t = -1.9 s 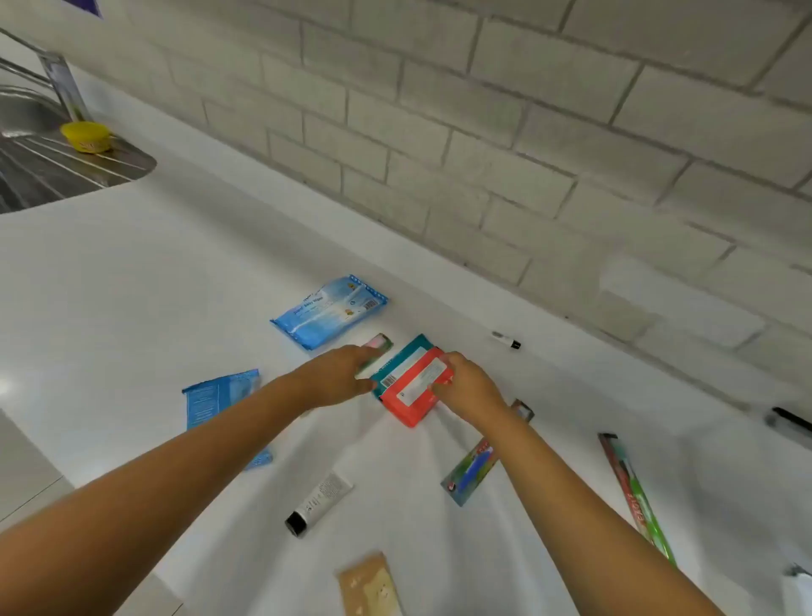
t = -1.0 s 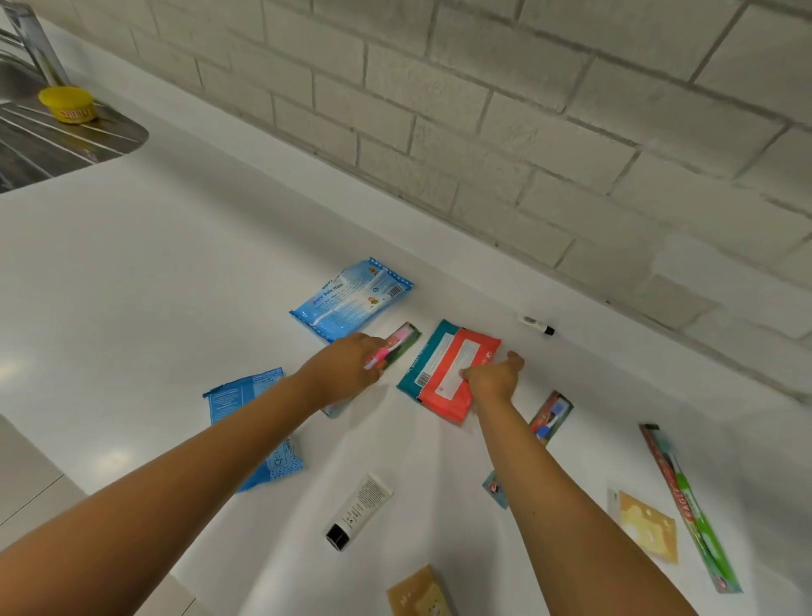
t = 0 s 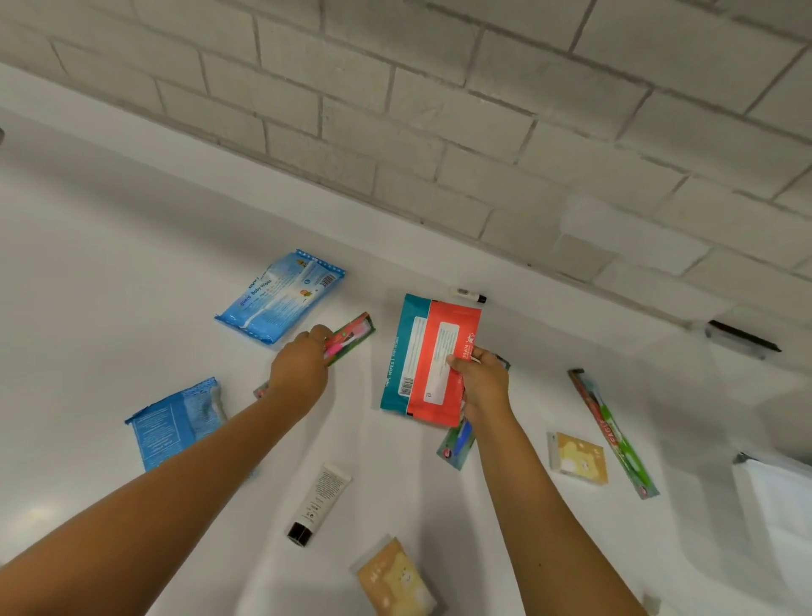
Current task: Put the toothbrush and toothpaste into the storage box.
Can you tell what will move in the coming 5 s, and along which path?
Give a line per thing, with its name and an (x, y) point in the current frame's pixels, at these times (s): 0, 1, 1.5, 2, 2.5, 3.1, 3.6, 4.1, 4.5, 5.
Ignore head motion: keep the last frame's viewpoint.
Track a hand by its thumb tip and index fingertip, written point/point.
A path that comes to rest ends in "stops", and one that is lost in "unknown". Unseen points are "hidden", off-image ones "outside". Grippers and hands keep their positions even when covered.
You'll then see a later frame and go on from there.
red and teal wipes pack: (431, 359) (668, 401) (805, 378) (733, 389) (687, 414) stops
pink toothbrush pack: (320, 353) (577, 394) (665, 409) (684, 401) (666, 401) (780, 420) outside (805, 391) (755, 409) (765, 419)
left hand: (325, 357)/(326, 335) (587, 375)/(574, 354) (682, 393)/(652, 364) (694, 387)/(669, 358) (679, 387)/(654, 361) (798, 403)/(763, 369) outside (697, 383)/(712, 371) (675, 388)/(690, 377) (668, 384)/(686, 374)
right hand: (447, 356)/(454, 350) (724, 411)/(729, 399) outside (788, 385)/(793, 371) (707, 426)/(716, 415) outside/(806, 368) outside (810, 352)/outside (754, 384)/(768, 367) (767, 382)/(774, 353)

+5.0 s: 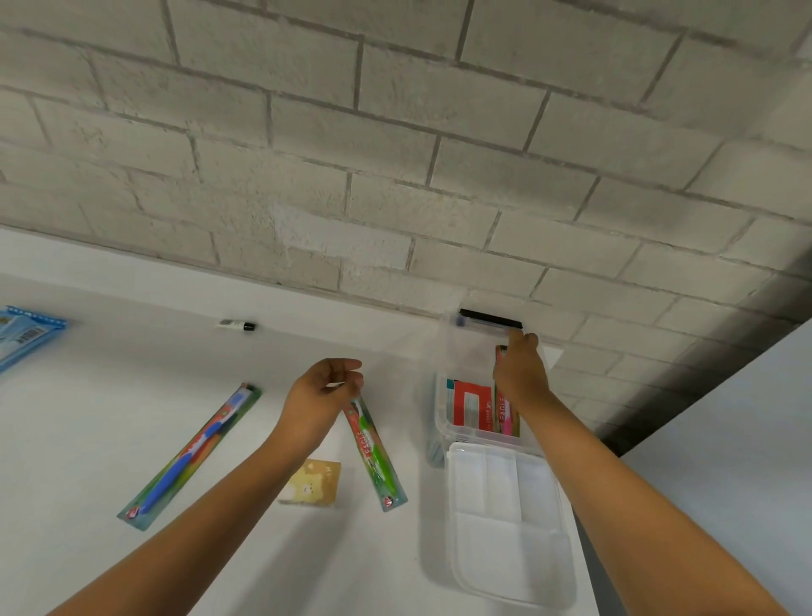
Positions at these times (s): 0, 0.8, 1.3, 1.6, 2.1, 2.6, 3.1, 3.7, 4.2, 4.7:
green toothbrush pack: (374, 451) (374, 451) (359, 435) (362, 434) (364, 434) (373, 402) (484, 330) (507, 383) (510, 385) (515, 388)
blue toothbrush pack: (192, 455) (192, 455) (160, 461) (164, 460) (154, 464) (203, 422) (282, 402) (317, 400) (324, 390) (380, 378)
left hand: (356, 380)/(362, 366) (230, 412)/(233, 401) (202, 452)/(182, 427) (188, 463)/(183, 443) (186, 465)/(181, 429) (239, 432)/(219, 395) (312, 415)/(294, 370) (336, 418)/(316, 378) (341, 411)/(323, 370) (395, 399)/(376, 356)
right hand: (502, 359)/(508, 329) (341, 392)/(353, 369) (348, 435)/(364, 413) (364, 445)/(369, 423) (353, 441)/(373, 419) (363, 392)/(372, 382) (474, 318)/(490, 304) (501, 375)/(517, 355) (505, 376)/(519, 365) (509, 382)/(515, 383)

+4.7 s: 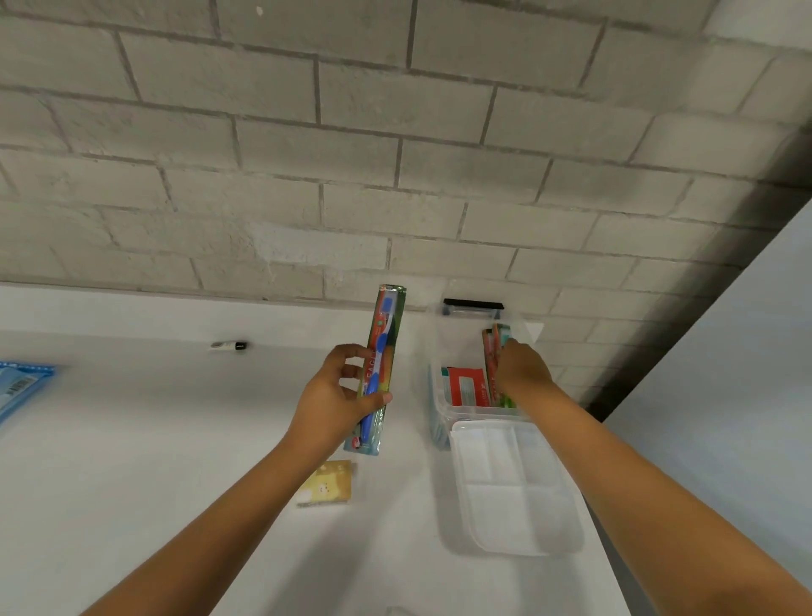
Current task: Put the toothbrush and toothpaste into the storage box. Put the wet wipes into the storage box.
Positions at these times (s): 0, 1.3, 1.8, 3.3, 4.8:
green toothbrush pack: (502, 366) (476, 362) stops
blue toothbrush pack: (377, 368) (516, 360) (509, 367) (503, 361) (503, 361)
light blue baby wipes pack: (15, 386) (15, 386) (15, 386) (15, 386) outside
left hand: (393, 390)/(369, 352) (524, 381)/(516, 363) (510, 382)/(510, 374) (51, 480)/(69, 449) outside
right hand: (495, 359)/(502, 360) (611, 372)/(608, 356) (604, 371)/(600, 357) (151, 424)/(155, 411) outside

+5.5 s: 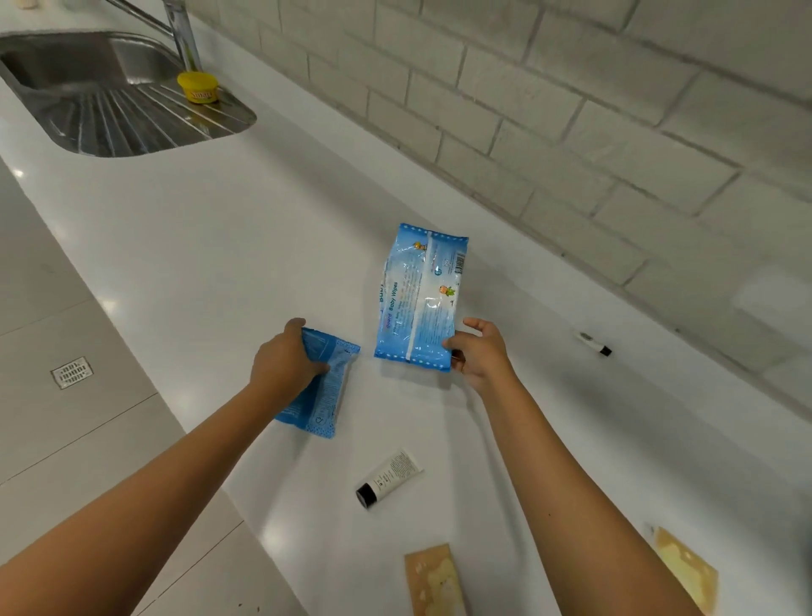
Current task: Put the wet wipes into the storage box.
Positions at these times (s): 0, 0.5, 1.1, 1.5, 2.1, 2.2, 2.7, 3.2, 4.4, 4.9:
light blue baby wipes pack: (421, 297) (549, 338) (768, 444) outside outside outside outside outside hidden outside
blue wipes pack: (316, 381) (428, 374) (669, 453) outside outside outside outside outside outside outside
left hand: (330, 365)/(301, 322) (425, 346)/(411, 297) (641, 405)/(626, 350) (770, 467)/(748, 407) outside outside outside/(802, 443) outside/(811, 442) outside outside
right hand: (444, 346)/(461, 323) (546, 407)/(563, 363) (792, 536)/outside outside outside outside outside outside outside outside

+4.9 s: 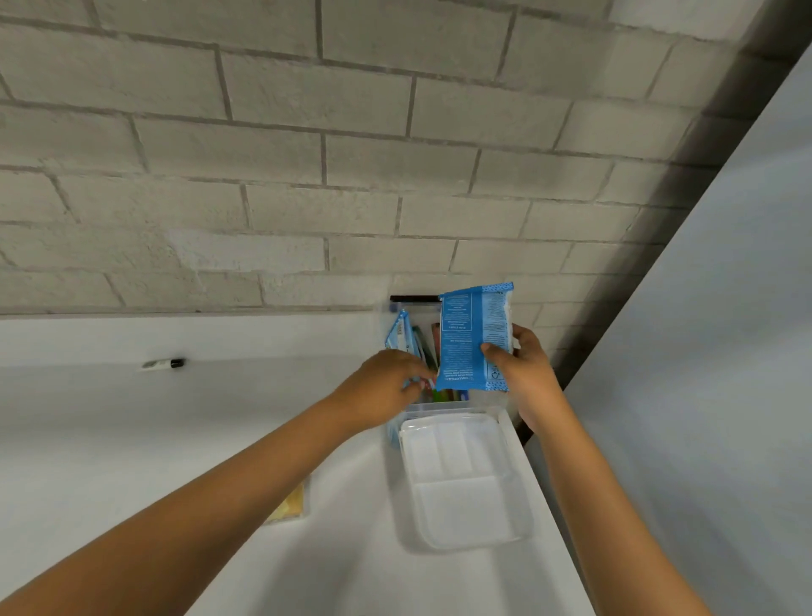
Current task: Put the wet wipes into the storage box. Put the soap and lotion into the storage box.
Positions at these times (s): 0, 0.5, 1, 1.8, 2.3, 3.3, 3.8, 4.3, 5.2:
blue wipes pack: (475, 338) (431, 356) (418, 386) (416, 378) (426, 373) stops
yellow soap box: (289, 504) (289, 504) (289, 504) (289, 504) (289, 504) (266, 499) (273, 487) (325, 447) (487, 491)
white lotion tube with round logo and black cap: outside outside outside outside outside outside outside (253, 544) (359, 492)
left hand: (421, 380)/(435, 369) (410, 394)/(417, 388) (407, 393)/(415, 382) (360, 390)/(369, 374) (238, 470)/(254, 449) outside outside (269, 564)/(252, 518) (372, 509)/(359, 463)
right hand: (483, 341)/(497, 324) (441, 353)/(451, 321) (404, 376)/(403, 379) (407, 346)/(401, 335) (306, 436)/(298, 412) (289, 515)/(273, 488) (291, 505)/(288, 472) (320, 487)/(335, 435) (484, 515)/(491, 477)

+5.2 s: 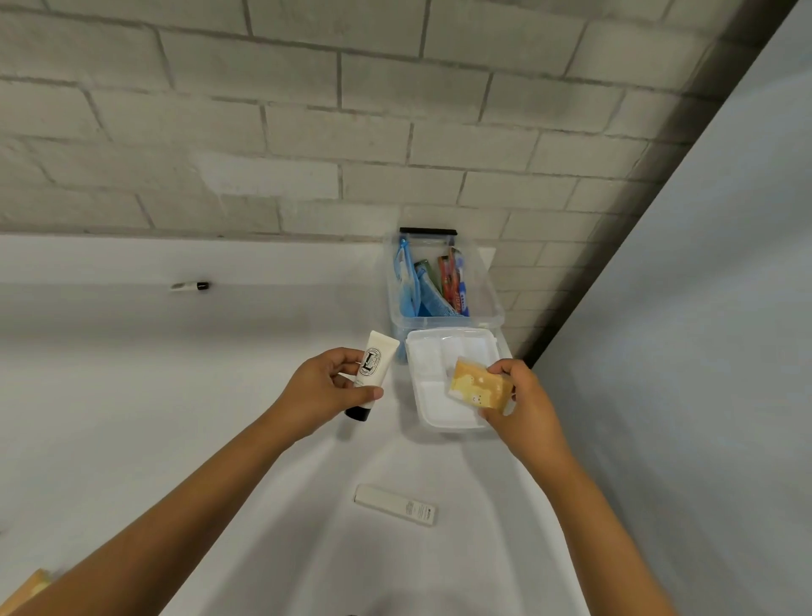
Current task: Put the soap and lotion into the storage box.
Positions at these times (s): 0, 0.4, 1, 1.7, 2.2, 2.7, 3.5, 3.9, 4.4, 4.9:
white lotion tube with round logo and black cap: (370, 372) (379, 372) (389, 365) (452, 335) (488, 314) (492, 337) (476, 345) stops
slim white box: (395, 504) (395, 504) (395, 504) (395, 504) (395, 504) (395, 504) (395, 504) (395, 504) (364, 481) (244, 491)
left hand: (382, 388)/(370, 353) (390, 388)/(378, 353) (401, 381)/(387, 344) (462, 356)/(449, 317) (466, 340)/(458, 306) (382, 350)/(381, 330) (345, 372)/(349, 353) (256, 440)/(259, 419) (193, 497)/(199, 472) (75, 535)/(75, 505)
right hand: (477, 404)/(485, 373) (491, 398)/(499, 387) (483, 401)/(507, 365) (481, 324)/(490, 315) (488, 312)/(499, 296) (491, 338)/(496, 323) (437, 339)/(442, 307) (339, 467)/(334, 431) (363, 493)/(363, 481) (234, 504)/(230, 483)

